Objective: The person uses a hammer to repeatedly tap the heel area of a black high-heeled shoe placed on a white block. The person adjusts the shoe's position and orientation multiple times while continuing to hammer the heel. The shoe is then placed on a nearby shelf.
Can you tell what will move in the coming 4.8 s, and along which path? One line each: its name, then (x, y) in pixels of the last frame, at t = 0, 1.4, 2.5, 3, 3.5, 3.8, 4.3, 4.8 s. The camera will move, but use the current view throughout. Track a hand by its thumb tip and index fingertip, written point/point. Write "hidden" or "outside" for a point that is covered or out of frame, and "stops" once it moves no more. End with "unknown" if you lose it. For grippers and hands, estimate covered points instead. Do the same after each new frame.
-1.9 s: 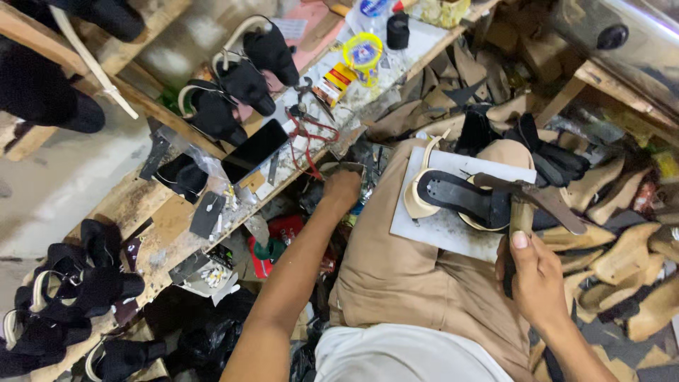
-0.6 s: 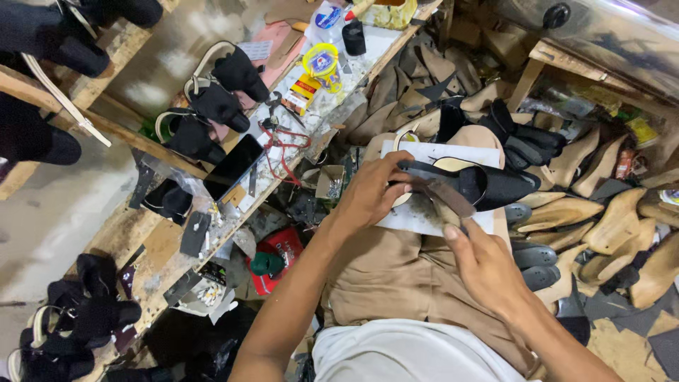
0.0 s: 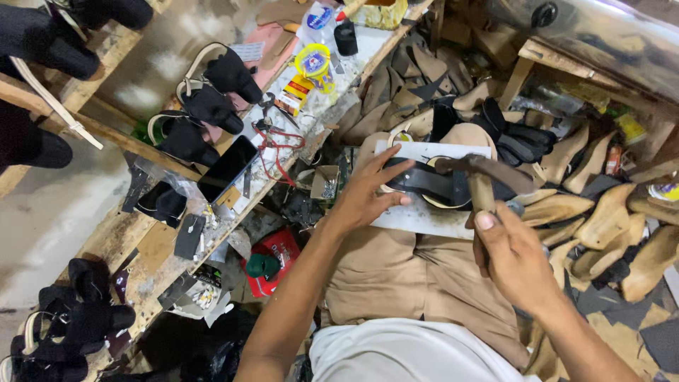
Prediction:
cobbler's hammer: (483, 196) (446, 219) (476, 221) (485, 211) (459, 203) (476, 199) (473, 196) (458, 198)
left hand: (407, 203)/(406, 158) (401, 200)/(391, 143) (333, 187)/(334, 186) (336, 187)/(337, 186) (343, 176)/(341, 165) (402, 175)/(412, 161) (410, 178)/(411, 154) (412, 182)/(409, 149)
right hand: (482, 217)/(477, 238) (458, 242)/(448, 242) (484, 237)/(465, 249) (488, 225)/(475, 247) (462, 220)/(461, 243) (480, 220)/(475, 245) (477, 219)/(476, 202) (482, 227)/(481, 219)

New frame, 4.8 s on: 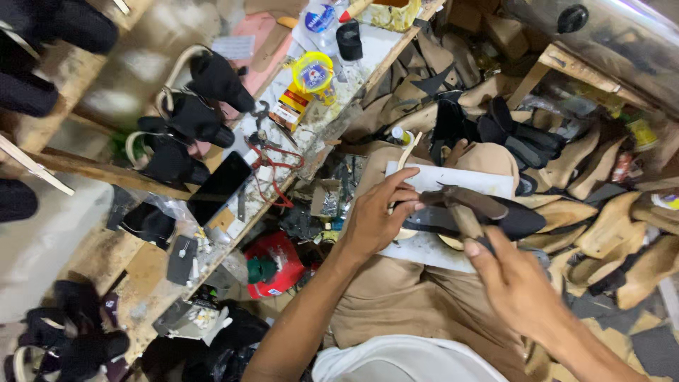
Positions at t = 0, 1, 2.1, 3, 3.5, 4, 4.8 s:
cobbler's hammer: (467, 223) (462, 224) (444, 228) (402, 312) stops
black high-heeled shoe with cream strap: (456, 218) (466, 211) (457, 203) (454, 204) (457, 205) (449, 200) (434, 197)
left hand: (419, 205)/(417, 170) (421, 237)/(395, 160) (406, 226)/(379, 155) (411, 204)/(405, 195) (418, 202)/(427, 174) (387, 209)/(371, 174) (408, 219)/(402, 169)
right hand: (491, 256)/(488, 242) (474, 245)/(468, 252) (449, 256)/(453, 243) (411, 219)/(414, 186) (410, 219)/(417, 185) (416, 202)/(432, 162) (465, 233)/(436, 217)

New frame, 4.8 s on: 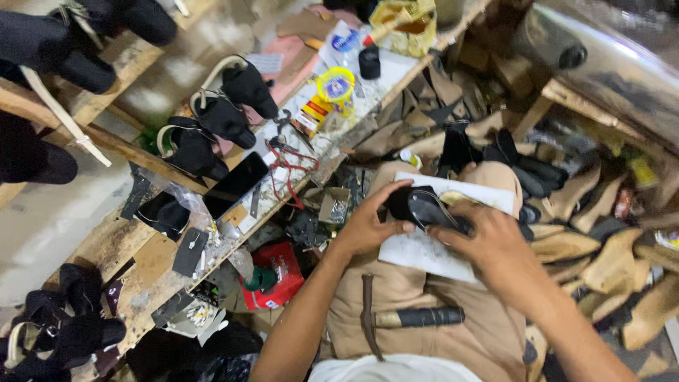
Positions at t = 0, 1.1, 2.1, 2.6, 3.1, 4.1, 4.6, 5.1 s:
black high-heeled shoe with cream strap: (440, 210) (437, 212) (434, 196) (397, 173) (367, 147) (273, 66) stops
left hand: (414, 230)/(411, 182) (415, 230)/(413, 181) (400, 211)/(387, 192) (366, 207)/(356, 191) (362, 230)/(344, 206) (334, 246)/(337, 239) (359, 218)/(362, 213) (365, 200)/(368, 193)
right hand: (469, 246)/(441, 228) (449, 232)/(445, 222) (450, 267)/(457, 220) (512, 191)/(515, 175) (395, 150)/(392, 160) (337, 20)/outside outside outside

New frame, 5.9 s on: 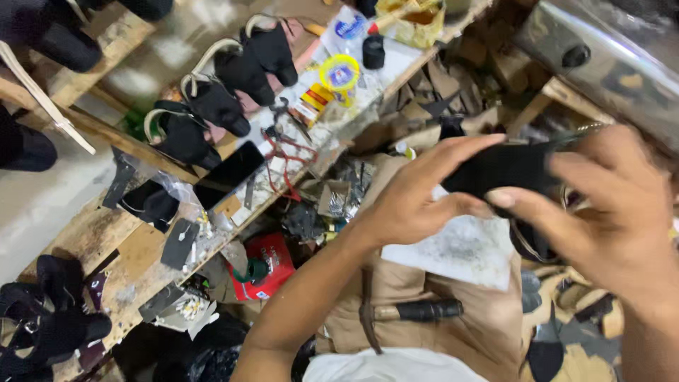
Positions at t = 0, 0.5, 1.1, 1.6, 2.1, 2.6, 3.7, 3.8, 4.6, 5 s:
cobbler's hammer: (401, 312) (401, 312) (401, 312) (401, 312) (401, 312) (401, 312) (401, 312) (401, 312) (401, 312) (387, 308)
black high-heeled shoe with cream strap: (520, 180) (460, 205) (453, 214) (452, 215) (457, 208) (464, 217) stops
left hand: (476, 216)/(480, 148) (412, 214)/(406, 177) (417, 194)/(400, 171) (385, 176)/(393, 182) (391, 189)/(399, 190) (330, 165)/(334, 160) (353, 219)/(356, 221) (372, 230)/(374, 230) (409, 204)/(412, 192) (377, 178)/(375, 165)
right hand: (494, 212)/(523, 175) (434, 238)/(435, 223) (418, 211)/(426, 170) (403, 208)/(410, 165) (399, 213)/(417, 172) (444, 264)/(443, 254) (390, 265)/(390, 245) (379, 262)/(378, 243) (425, 219)/(421, 220) (407, 317)/(395, 293)

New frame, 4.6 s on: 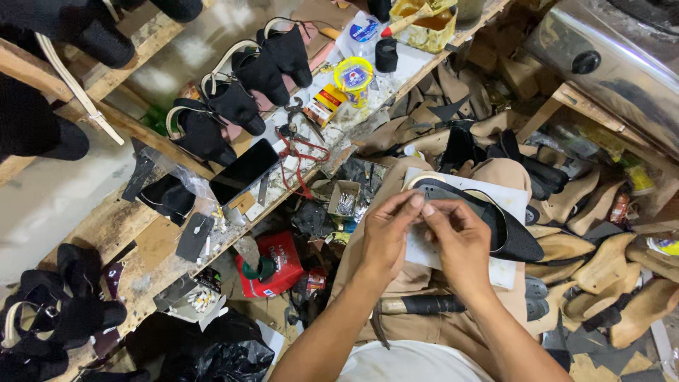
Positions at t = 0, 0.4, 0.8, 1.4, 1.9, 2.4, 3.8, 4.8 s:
cobbler's hammer: (406, 305) (395, 305) (416, 302) (472, 209) (468, 214) (615, 333) (505, 227) (508, 224)
black high-heeled shoe with cream strap: (480, 218) (480, 218) (479, 220) (468, 211) (471, 215) (474, 225) (468, 222) (468, 222)
left hand: (418, 204)/(421, 193) (387, 178)/(385, 165) (427, 195)/(425, 170) (427, 200)/(415, 174) (423, 203)/(411, 177) (432, 232)/(420, 183) (351, 196)/(353, 196) (410, 217)/(420, 207)
right hand: (434, 219)/(429, 220) (414, 317)/(402, 292) (429, 317)/(418, 293) (491, 253)/(496, 218) (480, 250)/(486, 225) (524, 263)/(524, 264) (504, 251)/(495, 270) (498, 249)/(493, 270)

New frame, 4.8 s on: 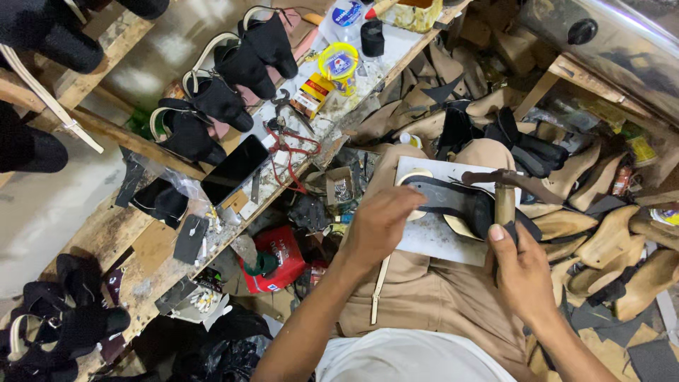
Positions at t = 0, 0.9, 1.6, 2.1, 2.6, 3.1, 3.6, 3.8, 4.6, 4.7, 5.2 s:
cobbler's hammer: (505, 207) (472, 233) (535, 238) (460, 221) (508, 211) (507, 211) (478, 218) (489, 218) (488, 214) (470, 206) (538, 220)
black high-heeled shoe with cream strap: (467, 207) (461, 200) (453, 200) (465, 201) (464, 196) (464, 196) (463, 204) (462, 206) (459, 207) stops
left hand: (406, 205)/(415, 195) (419, 213)/(408, 155) (417, 210)/(411, 166) (417, 209)/(410, 165) (343, 183)/(343, 181) (348, 179)/(349, 173) (424, 179)/(428, 165) (431, 183)/(438, 168) (428, 193)/(422, 149) (426, 198)/(414, 147) (421, 221)/(389, 145)
right hand: (497, 232)/(494, 253) (470, 253)/(474, 246) (488, 256)/(492, 249) (471, 243)/(477, 242) (502, 231)/(492, 251) (496, 233)/(487, 253) (478, 241)/(474, 259) (490, 243)/(484, 257) (494, 229)/(492, 220) (493, 228)/(496, 231) (515, 239)/(498, 239)

